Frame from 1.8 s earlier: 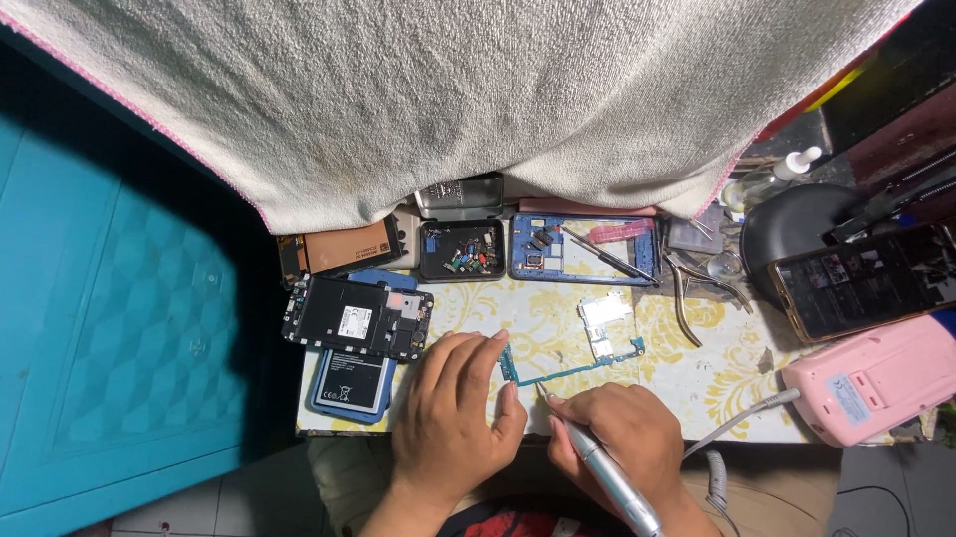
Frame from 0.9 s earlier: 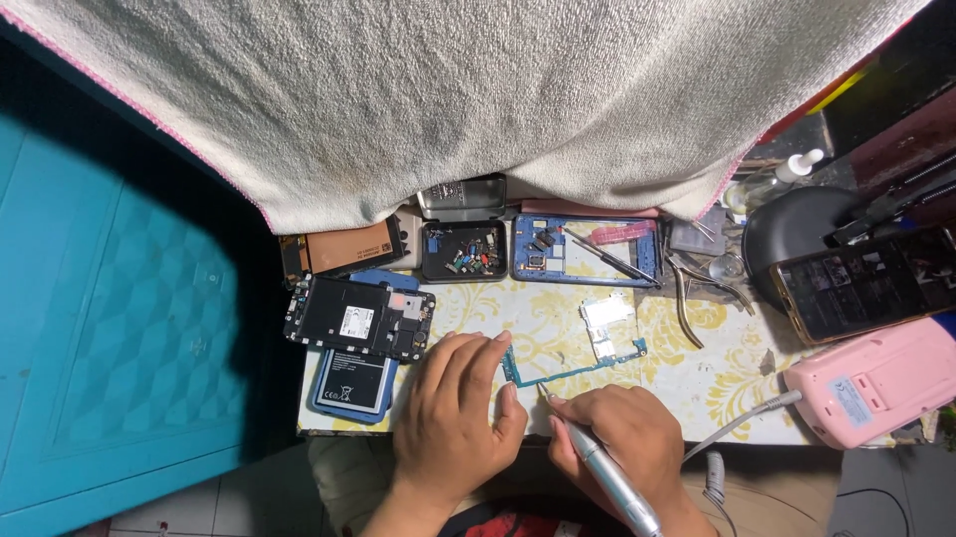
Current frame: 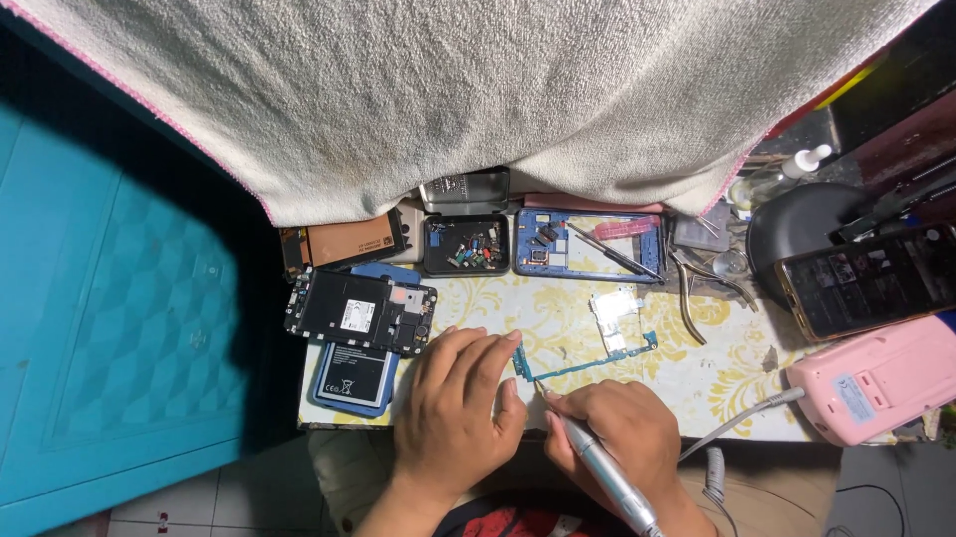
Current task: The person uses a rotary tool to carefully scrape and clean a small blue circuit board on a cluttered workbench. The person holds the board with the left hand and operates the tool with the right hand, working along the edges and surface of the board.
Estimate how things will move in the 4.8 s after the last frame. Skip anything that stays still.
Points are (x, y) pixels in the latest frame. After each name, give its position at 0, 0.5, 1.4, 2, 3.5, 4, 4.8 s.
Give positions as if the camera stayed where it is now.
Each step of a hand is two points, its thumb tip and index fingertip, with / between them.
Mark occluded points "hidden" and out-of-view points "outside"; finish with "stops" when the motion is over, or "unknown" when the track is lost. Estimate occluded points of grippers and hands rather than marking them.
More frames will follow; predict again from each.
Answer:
silver rotary tool handpiece: (600, 464) (603, 465) (599, 459) (595, 454) (606, 437) (612, 413) (608, 416)
left hand: (507, 381)/(515, 337) (507, 384)/(517, 337) (505, 382)/(512, 335) (505, 384)/(505, 332) (489, 378)/(492, 326) stops
right hand: (551, 412)/(560, 411) (551, 412)/(558, 408) (547, 407)/(553, 402) (541, 402)/(552, 396) (551, 418)/(552, 384) (563, 408)/(561, 386) (560, 407)/(559, 385)

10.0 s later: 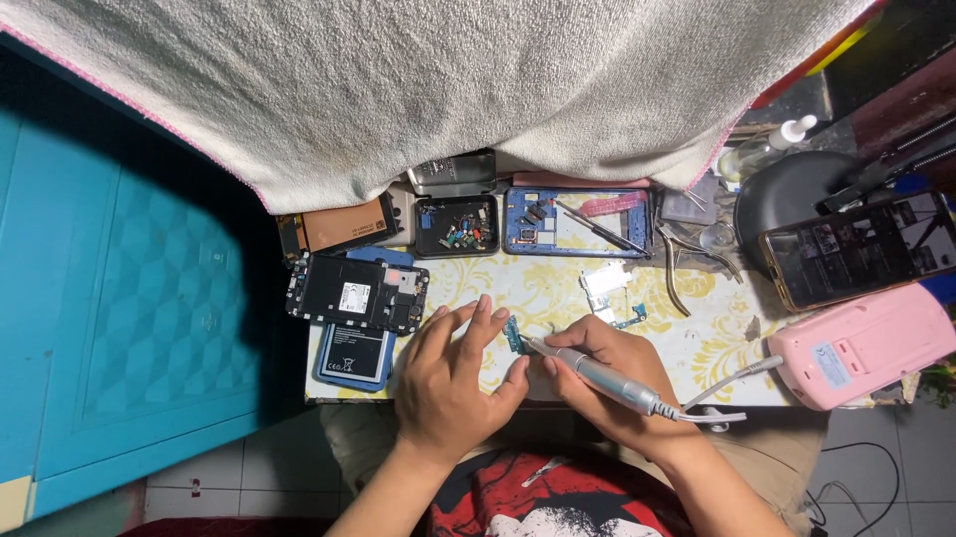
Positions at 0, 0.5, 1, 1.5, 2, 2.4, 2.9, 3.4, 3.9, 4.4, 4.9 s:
silver rotary tool handpiece: (600, 377) (602, 378) (601, 379) (601, 377) (598, 370) (620, 375) (621, 360) (615, 355) stops
small blue circuit board: (512, 336) (513, 336) (513, 335) (516, 334) (521, 328) (526, 321) (536, 312) stops
left hand: (520, 351)/(488, 301) (520, 351)/(487, 300) (522, 353)/(488, 299) (522, 353)/(488, 300) (527, 348)/(491, 292) (527, 344)/(497, 281) (530, 336)/(502, 265) (533, 333)/(500, 262) (530, 330)/(498, 263) (530, 331)/(498, 263) (530, 331)/(506, 266)
right hand: (550, 367)/(552, 352) (549, 365)/(550, 351) (550, 369)/(547, 355) (549, 367)/(549, 352) (555, 357)/(554, 347) (575, 360)/(566, 344) (574, 346)/(575, 327) (565, 346)/(572, 331) (561, 345)/(568, 328) stops

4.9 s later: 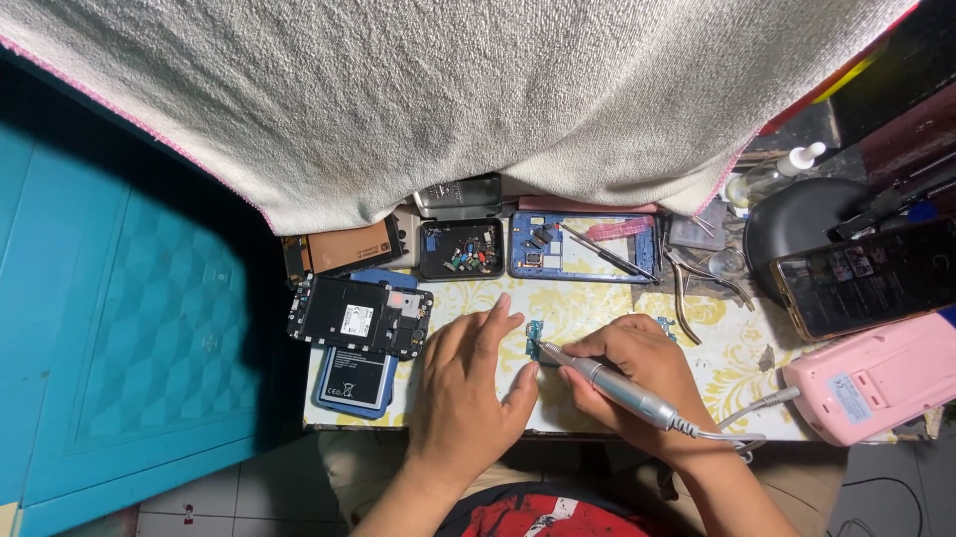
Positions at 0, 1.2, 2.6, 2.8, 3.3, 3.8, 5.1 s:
left hand: (530, 364)/(505, 298) (529, 363)/(520, 351) stops

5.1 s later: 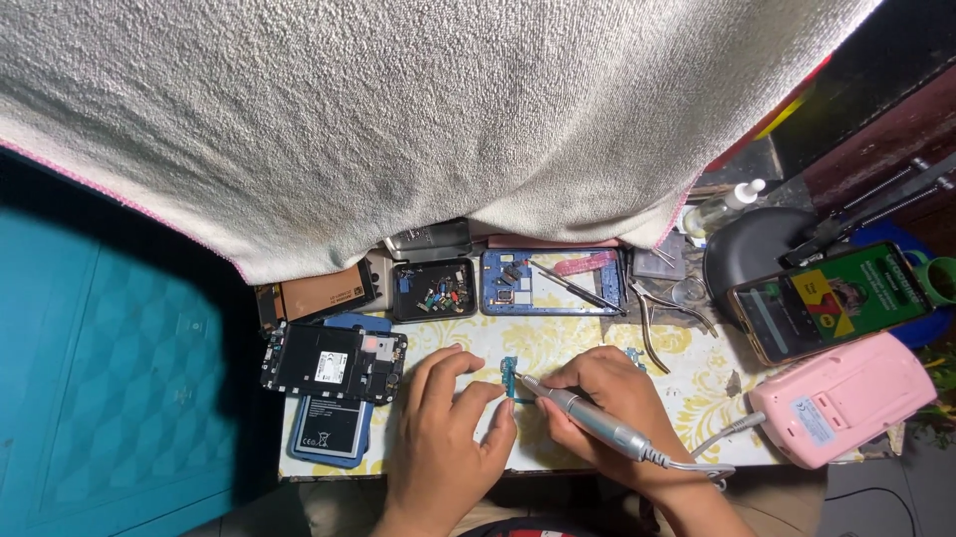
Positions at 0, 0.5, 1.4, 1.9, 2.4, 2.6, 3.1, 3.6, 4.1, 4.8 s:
silver rotary tool handpiece: (590, 418) (591, 418) (884, 410) (876, 406) (632, 411) (600, 406) (585, 410) stops
left hand: (505, 401)/(498, 395) (505, 401)/(498, 396) (502, 406)/(496, 398) (502, 405)/(496, 397) (505, 423)/(496, 399) (533, 446)/(513, 401) (522, 431)/(511, 405) stops
right hand: (544, 405)/(554, 392) (545, 407)/(551, 393) (856, 410)/(875, 362) (838, 392)/(858, 352) (583, 393)/(579, 367) (550, 395)/(552, 379) (534, 406)/(546, 390) stops

